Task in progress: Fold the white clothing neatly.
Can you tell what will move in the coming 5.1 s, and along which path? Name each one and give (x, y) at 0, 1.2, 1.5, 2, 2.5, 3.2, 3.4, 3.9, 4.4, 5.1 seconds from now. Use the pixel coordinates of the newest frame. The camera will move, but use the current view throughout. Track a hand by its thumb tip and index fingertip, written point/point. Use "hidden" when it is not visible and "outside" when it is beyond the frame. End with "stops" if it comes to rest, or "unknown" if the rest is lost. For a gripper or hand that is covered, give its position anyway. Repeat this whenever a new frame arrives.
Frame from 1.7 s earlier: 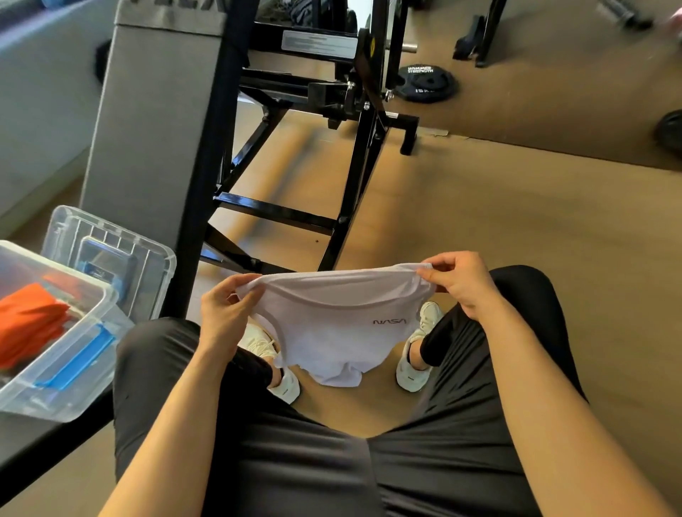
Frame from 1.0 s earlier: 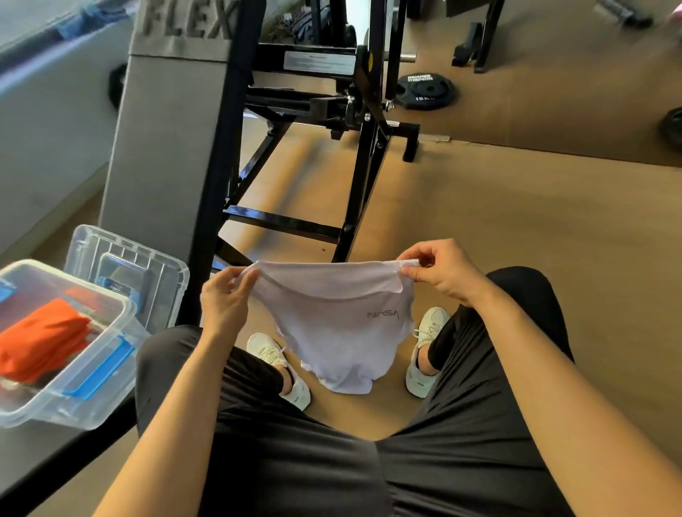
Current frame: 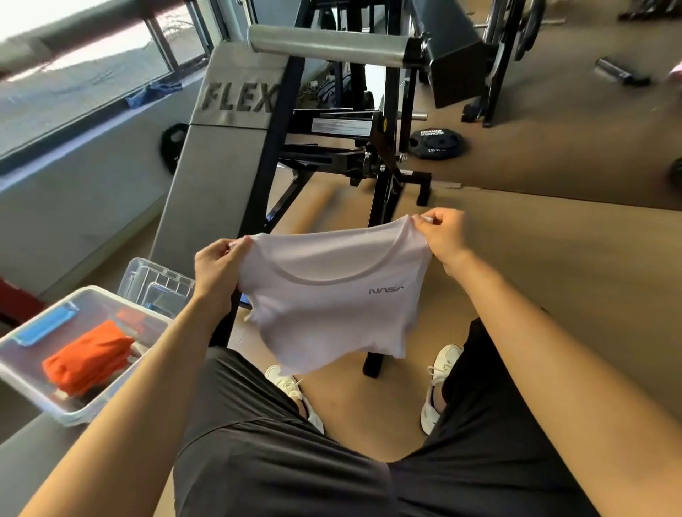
white NASA tank top: (332, 293) (362, 373) (369, 377) (376, 376) (370, 370) (353, 348) (342, 342) (338, 322) (341, 328) (385, 304)
left hand: (249, 240)/(248, 255) (345, 322)/(360, 323) (324, 348)/(335, 345) (366, 371)/(360, 375) (342, 357)/(353, 348) (310, 301)/(312, 312) (306, 270)/(311, 278) (309, 258)/(311, 267) (315, 263)/(331, 262) (374, 348)/(367, 354)
right hand: (412, 217)/(415, 230) (347, 336)/(355, 312) (382, 337)/(373, 333) (384, 330)/(378, 323) (392, 317)/(387, 314) (379, 304)/(375, 292) (376, 302)/(355, 308) (353, 268)/(341, 243) (345, 259)/(337, 247) (400, 206)/(394, 197)

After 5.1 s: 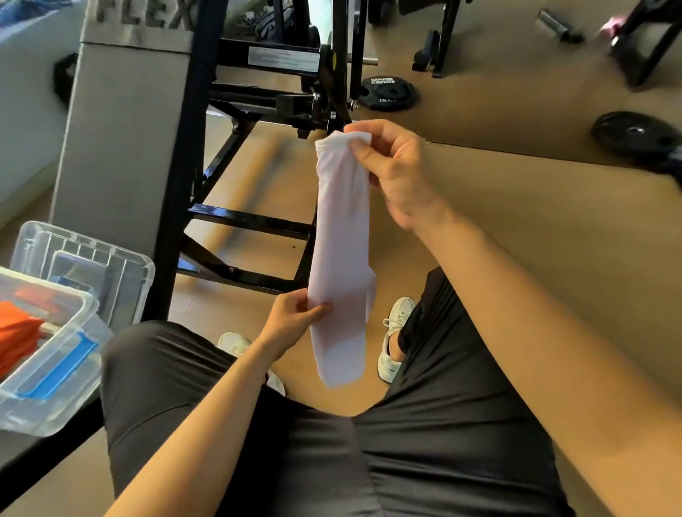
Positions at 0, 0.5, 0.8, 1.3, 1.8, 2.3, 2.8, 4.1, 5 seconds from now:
white NASA tank top: (342, 258) (337, 260) (317, 307) (312, 307) (335, 330) (328, 325) (310, 345) (364, 288) (346, 304)
left hand: (331, 306)/(325, 311) (309, 295)/(304, 305) (298, 278)/(299, 281) (294, 287)/(294, 273) (310, 314)/(295, 292) (312, 314)/(309, 307) (312, 296)/(308, 302) (324, 334)/(319, 332) (300, 319)/(310, 313)
right hand: (355, 144)/(349, 134) (384, 152)/(381, 142) (359, 232)/(362, 216) (323, 309)/(327, 264) (334, 296)/(330, 283) (337, 293)/(337, 282) (315, 312)/(306, 284) (405, 228)/(408, 219) (421, 243)/(406, 229)

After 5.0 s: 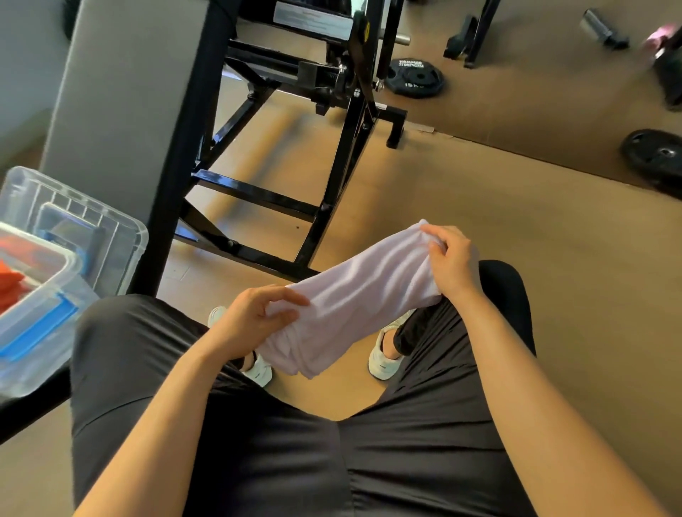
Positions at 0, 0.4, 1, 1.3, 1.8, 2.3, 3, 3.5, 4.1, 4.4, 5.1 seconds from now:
white NASA tank top: (350, 298) (319, 281) (306, 286) (319, 311) (326, 312) (338, 330) (313, 290) (314, 291) (311, 298) (317, 312) (324, 320)
left hand: (299, 310)/(311, 305) (305, 308)/(299, 270) (303, 288)/(301, 267) (295, 292)/(311, 283) (287, 297)/(300, 283) (331, 298)/(320, 309) (271, 259)/(283, 257) (264, 258)/(278, 256) (284, 266)/(296, 268) (304, 279)/(315, 289) (342, 336)/(319, 255)
right hand: (438, 244)/(423, 227) (362, 272)/(348, 250) (327, 301)/(317, 293) (343, 290)/(348, 249) (344, 280)/(352, 284) (335, 280)/(343, 281) (355, 274)/(350, 267) (357, 271)/(354, 267) (327, 288)/(341, 247) (332, 277)/(333, 288) (329, 304)/(330, 281)

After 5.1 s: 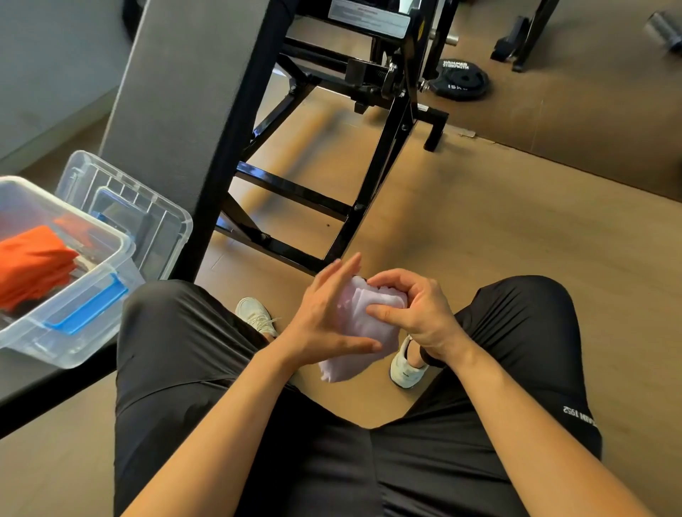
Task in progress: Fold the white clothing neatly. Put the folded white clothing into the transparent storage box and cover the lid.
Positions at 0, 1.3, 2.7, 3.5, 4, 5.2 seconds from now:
white NASA tank top: (362, 325) (360, 309) (27, 257) (77, 294) stops
transparent storage box with blue latches: (55, 272) (55, 272) (55, 272) (55, 272) (55, 272) (40, 294)
clear box lid with blue handle: (125, 213) (125, 213) (117, 206) (81, 202) (73, 209) outside
left hand: (381, 343)/(362, 257) (362, 299)/(353, 276) (22, 257)/outside (90, 258)/(80, 261) (63, 259)/(79, 254) outside
right hand: (369, 309)/(371, 285) (347, 316)/(360, 274) (164, 223)/(167, 200) (100, 247)/(127, 210) (98, 204)/(102, 205) outside

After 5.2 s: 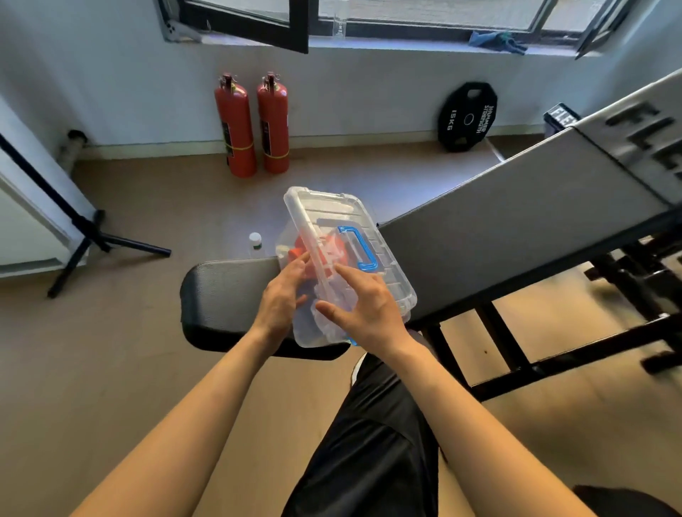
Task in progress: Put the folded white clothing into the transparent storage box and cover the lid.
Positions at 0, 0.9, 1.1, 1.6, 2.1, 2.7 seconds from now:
transparent storage box with blue latches: (325, 284) (326, 287) (326, 286) (329, 287) (309, 287) (316, 301)
clear box lid with blue handle: (352, 254) (359, 261) (356, 260) (363, 261) (336, 260) (343, 281)
left hand: (305, 262)/(320, 251) (323, 261)/(321, 266) (320, 260)/(319, 267) (323, 199)/(312, 193) (267, 213)/(253, 218) (271, 257)/(237, 228)
right hand: (316, 304)/(336, 260) (322, 317)/(335, 271) (319, 312)/(334, 264) (328, 311)/(341, 273) (355, 336)/(353, 306) (388, 347)/(386, 317)

